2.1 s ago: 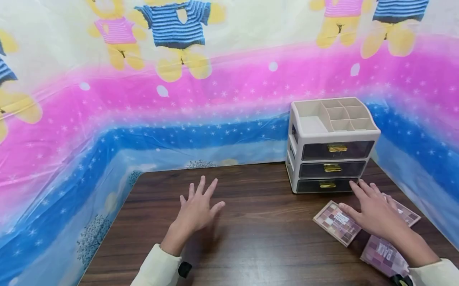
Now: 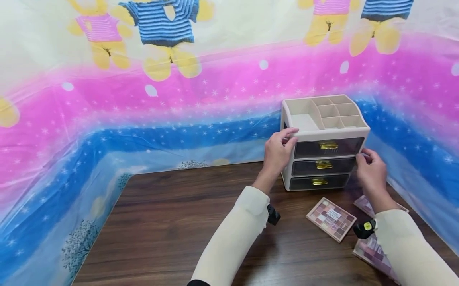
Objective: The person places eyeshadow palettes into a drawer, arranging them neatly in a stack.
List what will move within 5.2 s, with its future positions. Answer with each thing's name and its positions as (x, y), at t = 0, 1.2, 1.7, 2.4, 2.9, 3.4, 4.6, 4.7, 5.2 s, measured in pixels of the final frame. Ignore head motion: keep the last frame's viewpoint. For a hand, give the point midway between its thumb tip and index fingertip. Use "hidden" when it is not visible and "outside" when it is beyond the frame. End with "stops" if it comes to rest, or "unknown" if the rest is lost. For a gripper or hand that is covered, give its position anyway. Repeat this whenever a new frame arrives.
cream makeup organizer: (323, 142) (292, 147) (274, 149) (263, 150) stops
clear drawer with gold handle: (328, 148) (294, 153) (276, 155) (264, 156) (264, 156) (264, 157) (269, 173) stops
left hand: (290, 134) (257, 140) (238, 142) (226, 143) stops
right hand: (350, 150) (319, 154) (300, 156) (293, 153) (258, 155) (255, 154) (262, 184) (262, 185) (312, 172)

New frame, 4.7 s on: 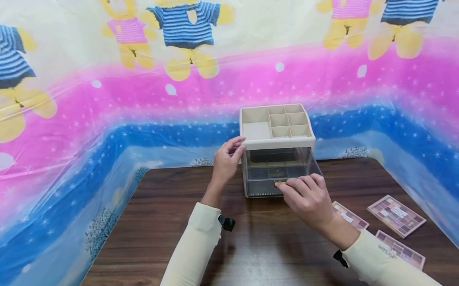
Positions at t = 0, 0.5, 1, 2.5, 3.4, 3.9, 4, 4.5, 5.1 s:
pink eyeshadow palette: (349, 218) (349, 218) (341, 223) (332, 159) (286, 168) stops
right hand: (275, 183) (325, 173) (323, 209) (319, 156) (285, 163) (317, 161) (324, 165) (358, 194) (378, 214)

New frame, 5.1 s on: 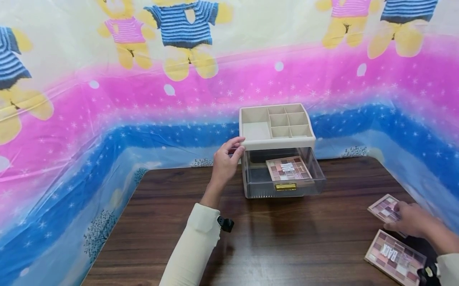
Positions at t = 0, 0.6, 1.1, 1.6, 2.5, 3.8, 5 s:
pink eyeshadow palette: (392, 214) (392, 214) (383, 207) (364, 188) (308, 169) (285, 169) (285, 169)
right hand: (378, 213) (379, 212) (371, 204) (355, 188) (308, 170) (325, 180) unknown

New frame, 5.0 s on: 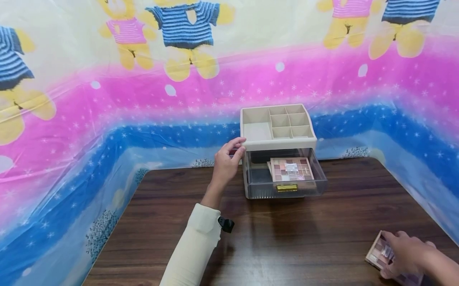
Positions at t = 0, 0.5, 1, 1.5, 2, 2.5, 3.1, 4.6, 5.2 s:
pink eyeshadow palette: hidden (389, 257) (377, 239) (365, 218) (356, 186) (341, 164) (297, 164) (290, 168) (290, 168)

